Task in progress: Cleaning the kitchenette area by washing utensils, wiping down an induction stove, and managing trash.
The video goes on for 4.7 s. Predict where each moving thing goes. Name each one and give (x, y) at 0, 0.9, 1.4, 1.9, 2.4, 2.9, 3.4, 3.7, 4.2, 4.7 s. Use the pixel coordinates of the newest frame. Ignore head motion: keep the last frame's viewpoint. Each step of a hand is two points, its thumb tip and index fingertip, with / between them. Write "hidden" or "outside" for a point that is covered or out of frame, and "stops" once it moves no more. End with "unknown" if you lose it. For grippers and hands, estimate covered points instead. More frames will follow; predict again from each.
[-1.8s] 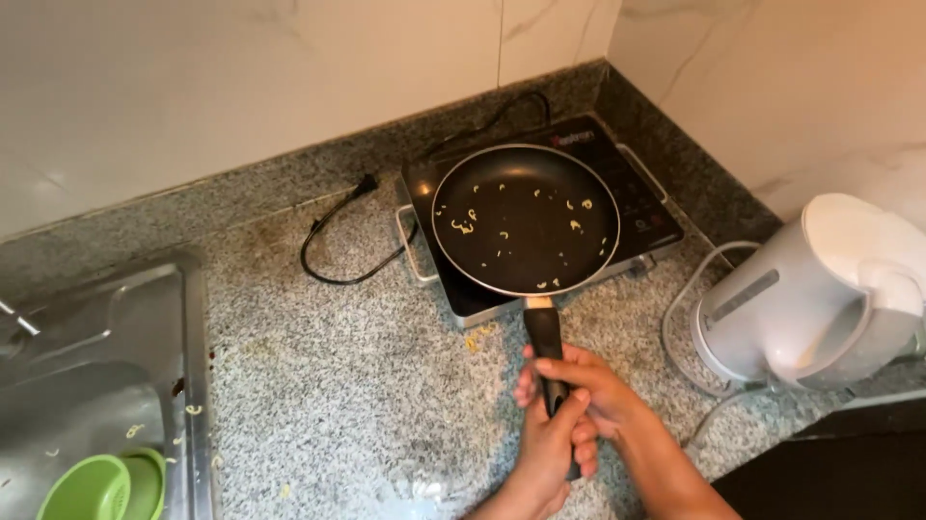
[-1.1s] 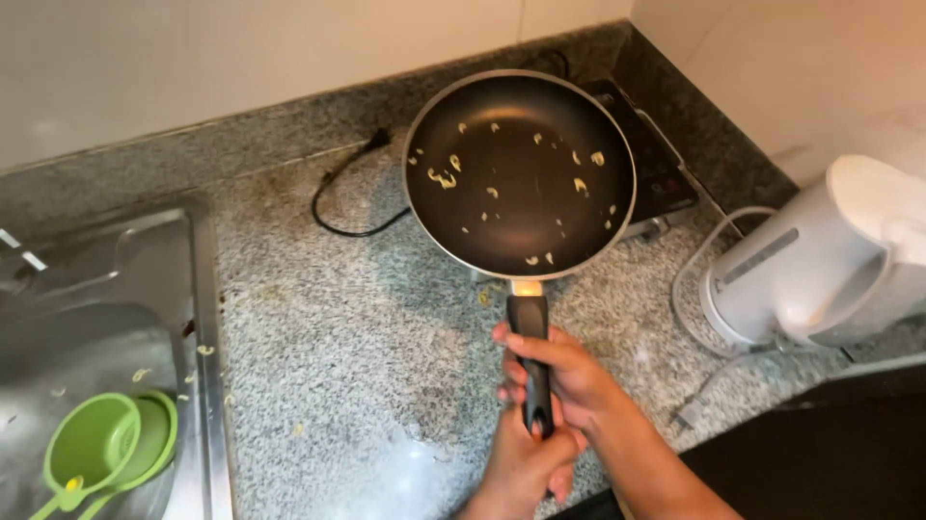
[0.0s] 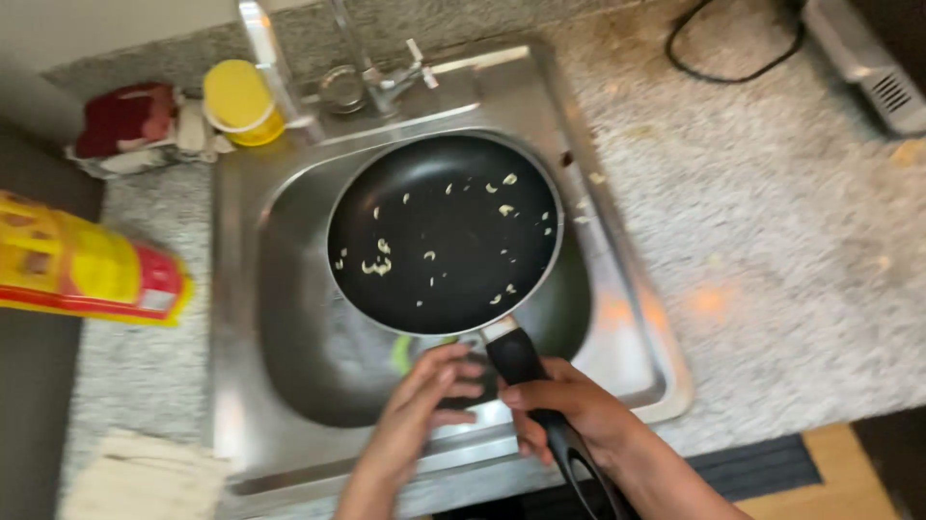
red frying pan with black interior and handle: (444, 234) (389, 273) (385, 272) (385, 277) (382, 268) (378, 270) (376, 274) (389, 273) stops
left hand: (449, 373)/(466, 350) (404, 355)/(389, 335) (397, 354)/(399, 339) (408, 355)/(399, 348) (427, 367)/(412, 339) (433, 335)/(415, 292) (427, 315)/(412, 278) (432, 321)/(431, 327) (429, 315)/(426, 313) (422, 338)/(417, 324)
right hand: (513, 395)/(503, 399) (396, 363)/(393, 384) (398, 361)/(392, 380) (406, 344)/(413, 354) (425, 334)/(421, 333) (428, 255)/(423, 255) (424, 256)/(419, 257) (422, 301)/(419, 298) (419, 291)/(415, 291) (415, 292)/(415, 294)

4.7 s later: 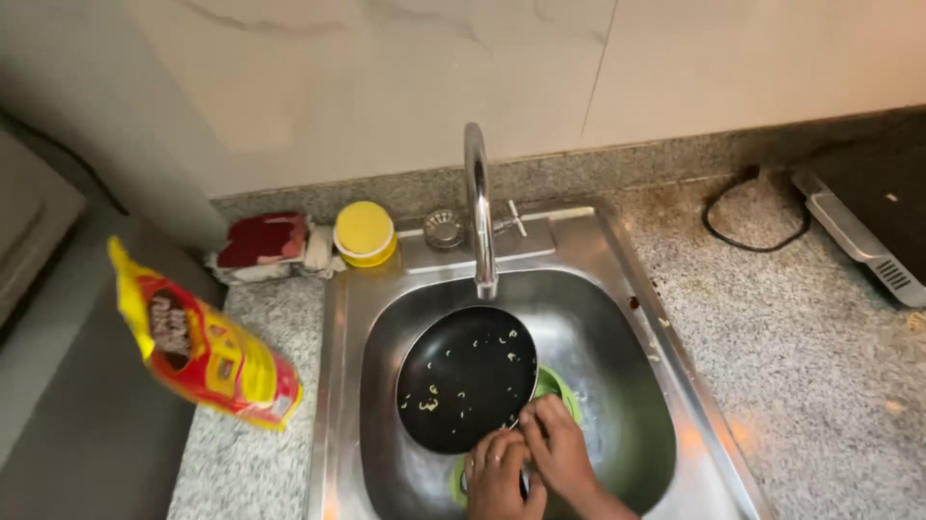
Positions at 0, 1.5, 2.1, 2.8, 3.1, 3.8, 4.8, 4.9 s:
red frying pan with black interior and handle: (466, 378) (469, 355) stops
left hand: (535, 477)/(529, 459) outside outside outside outside (916, 372)/(906, 374) outside outside
right hand: (526, 421)/(524, 422) outside outside outside outside (923, 389)/(923, 352) outside outside

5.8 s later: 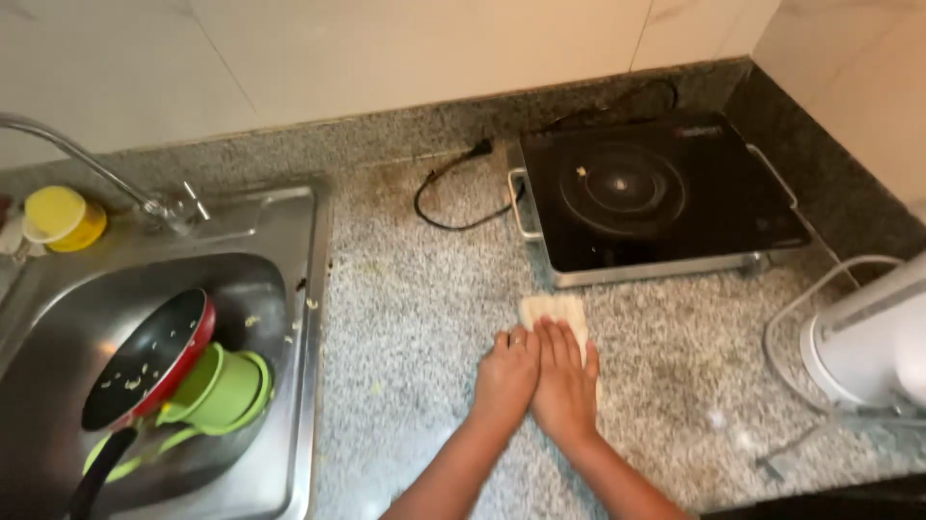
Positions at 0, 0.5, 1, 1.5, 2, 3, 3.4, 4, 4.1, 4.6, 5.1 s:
left hand: (527, 351)/(529, 332) (500, 354)/(511, 349) (670, 456)/(682, 447) outside outside outside outside outside outside outside outside
right hand: (526, 367)/(541, 324) (545, 354)/(544, 334) (685, 392)/(644, 380) outside outside outside unknown

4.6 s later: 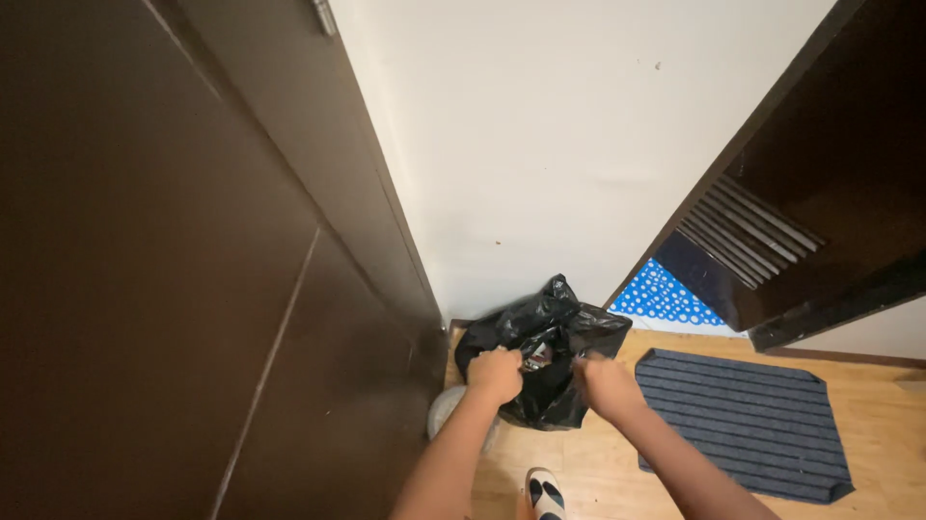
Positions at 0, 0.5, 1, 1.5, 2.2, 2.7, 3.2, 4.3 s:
left hand: (514, 371)/(516, 368) (528, 430)/(526, 426) (533, 397)/(558, 348) (633, 360)/(630, 322) (545, 291)/(549, 254) (537, 338)/(533, 306) (516, 316)/(509, 287) (476, 244)/(465, 212)
right hand: (585, 380)/(582, 375) (563, 417)/(558, 415) (583, 399)/(583, 395) (639, 366)/(635, 361) (576, 289)/(578, 271) (544, 325)/(540, 312) (524, 308)/(522, 296) (467, 225)/(462, 214)

